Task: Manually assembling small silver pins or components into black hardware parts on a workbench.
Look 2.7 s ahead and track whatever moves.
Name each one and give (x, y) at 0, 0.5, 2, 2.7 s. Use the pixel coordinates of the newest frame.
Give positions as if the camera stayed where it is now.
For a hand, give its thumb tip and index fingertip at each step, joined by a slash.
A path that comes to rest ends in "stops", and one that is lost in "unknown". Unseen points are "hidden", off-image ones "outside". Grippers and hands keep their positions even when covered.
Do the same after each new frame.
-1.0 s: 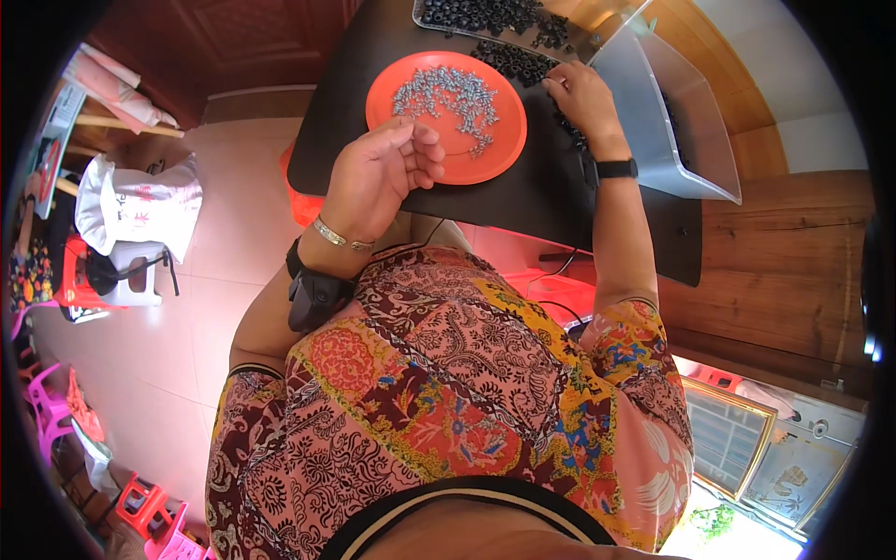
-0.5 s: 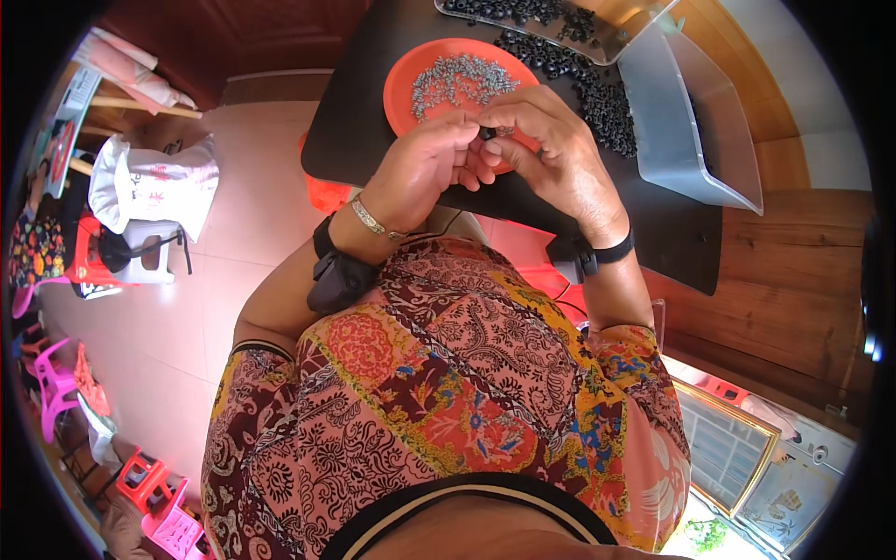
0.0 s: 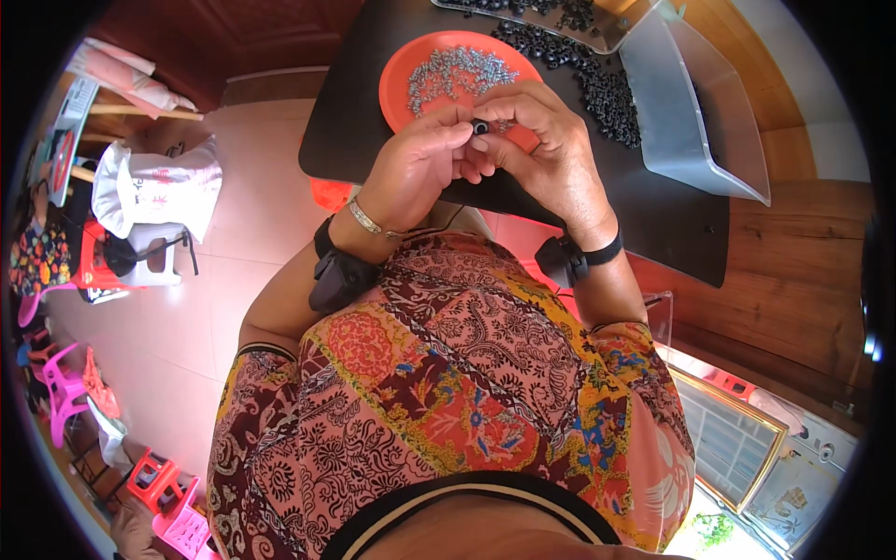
small black cylindrical cap: (480, 127) (472, 131) (385, 102) hidden
left hand: (457, 123)/(487, 125) (453, 126)/(480, 126) (369, 100)/(395, 105) unknown
right hand: (488, 140)/(486, 117) (484, 141)/(484, 118) (482, 106)/(456, 98) (482, 127)/(477, 120)

